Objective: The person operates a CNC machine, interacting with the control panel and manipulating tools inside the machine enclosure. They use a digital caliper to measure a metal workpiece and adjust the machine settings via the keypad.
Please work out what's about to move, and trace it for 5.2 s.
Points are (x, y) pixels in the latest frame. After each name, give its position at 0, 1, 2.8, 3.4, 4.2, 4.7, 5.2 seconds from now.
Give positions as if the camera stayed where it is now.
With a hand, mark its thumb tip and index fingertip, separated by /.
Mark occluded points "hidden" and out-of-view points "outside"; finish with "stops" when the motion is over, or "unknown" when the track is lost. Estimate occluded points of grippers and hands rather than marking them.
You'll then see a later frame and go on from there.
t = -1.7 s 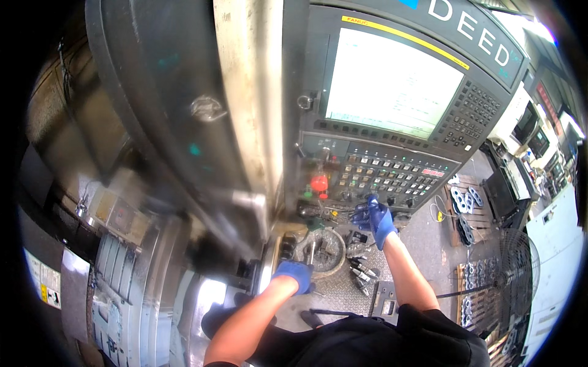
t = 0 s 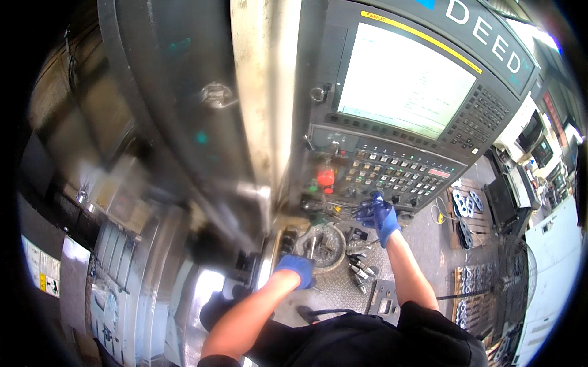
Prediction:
right hand: (375, 192)/(365, 200) (376, 192)/(364, 203) (379, 190)/(366, 201) (379, 192)/(366, 203) (390, 187)/(378, 193) (392, 181)/(379, 188) (391, 181)/(378, 189)

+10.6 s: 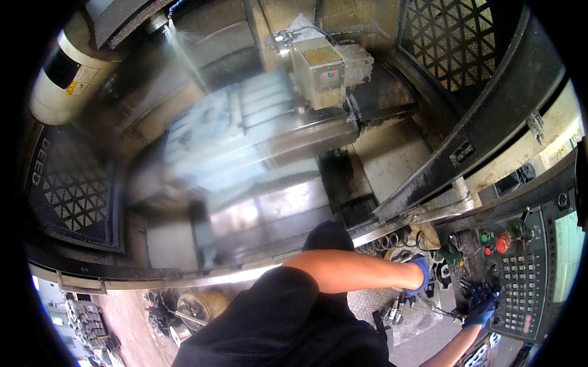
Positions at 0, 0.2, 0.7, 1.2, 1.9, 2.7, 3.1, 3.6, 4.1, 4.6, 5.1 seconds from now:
left hand: (408, 290)/(419, 283) (410, 291)/(422, 283) (413, 291)/(429, 281) (404, 294)/(420, 284) (407, 290)/(415, 284) (408, 291)/(416, 286) (412, 290)/(421, 282) (409, 292)/(424, 282) (407, 291)/(413, 285) (403, 289)/(406, 278) (402, 289)/(410, 281)
right hand: (498, 287)/(493, 281) (498, 289)/(494, 283) (498, 289)/(491, 283) (499, 291)/(489, 284) (498, 292)/(489, 285) (498, 290)/(489, 284) (500, 291)/(493, 284) (498, 289)/(492, 283) (493, 297)/(487, 288) (492, 287)/(478, 283) (491, 294)/(488, 285)

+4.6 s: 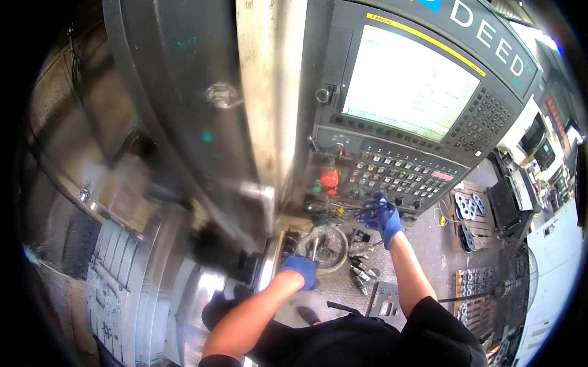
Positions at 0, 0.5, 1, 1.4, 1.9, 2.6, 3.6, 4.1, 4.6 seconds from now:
left hand: (315, 280)/(310, 271) (319, 278)/(319, 266) (333, 263)/(336, 244) (327, 271)/(328, 258) (321, 276)/(322, 270) (309, 282)/(305, 283) (314, 285)/(309, 280) stops
right hand: (379, 193)/(366, 204) (389, 192)/(379, 191) (395, 183)/(387, 185) (394, 181)/(386, 183) (389, 191)/(381, 190) (380, 189)/(368, 200) stops

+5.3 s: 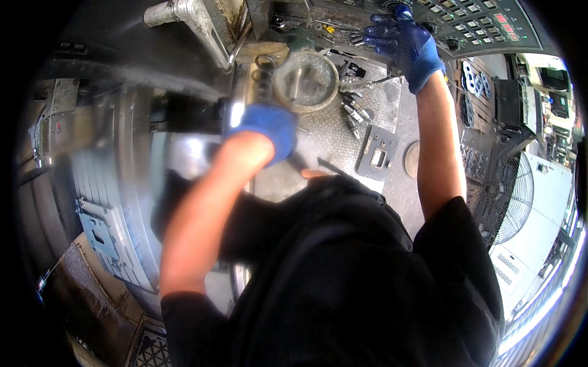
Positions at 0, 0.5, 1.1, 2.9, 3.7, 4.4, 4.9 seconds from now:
left hand: (292, 135)/(294, 121) (286, 130)/(283, 126) (314, 117)/(314, 112) (312, 123)/(312, 113) (287, 132)/(285, 130) (310, 122)/(312, 113) (306, 116)/(312, 105)
right hand: (400, 10)/(381, 12) (399, 11)/(382, 8) (414, 13)/(399, 12) (414, 14)/(395, 18) (400, 14)/(375, 23) (337, 3)/outside outside

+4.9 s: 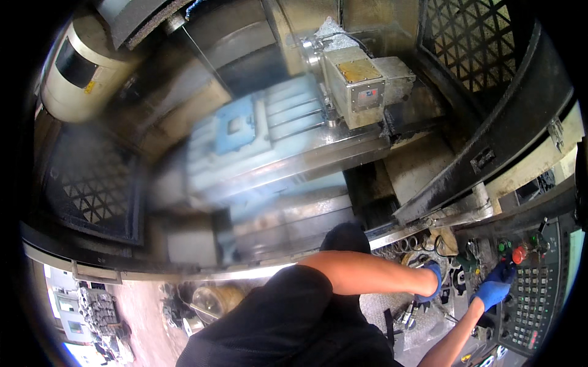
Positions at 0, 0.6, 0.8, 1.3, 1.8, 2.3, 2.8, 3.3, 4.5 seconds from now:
left hand: (415, 292)/(422, 290) (419, 292)/(424, 291) (420, 291)/(425, 290) (418, 294)/(424, 292) (415, 290)/(414, 285) (413, 294)/(418, 285) (412, 294)/(415, 284) stops
right hand: (503, 266)/(510, 260) (504, 264)/(511, 261) (505, 263)/(510, 262) (503, 268)/(508, 262) (485, 281)/(478, 274) (500, 282)/(498, 270) (496, 281)/(493, 271) (499, 279)/(495, 270) (500, 276)/(495, 281)

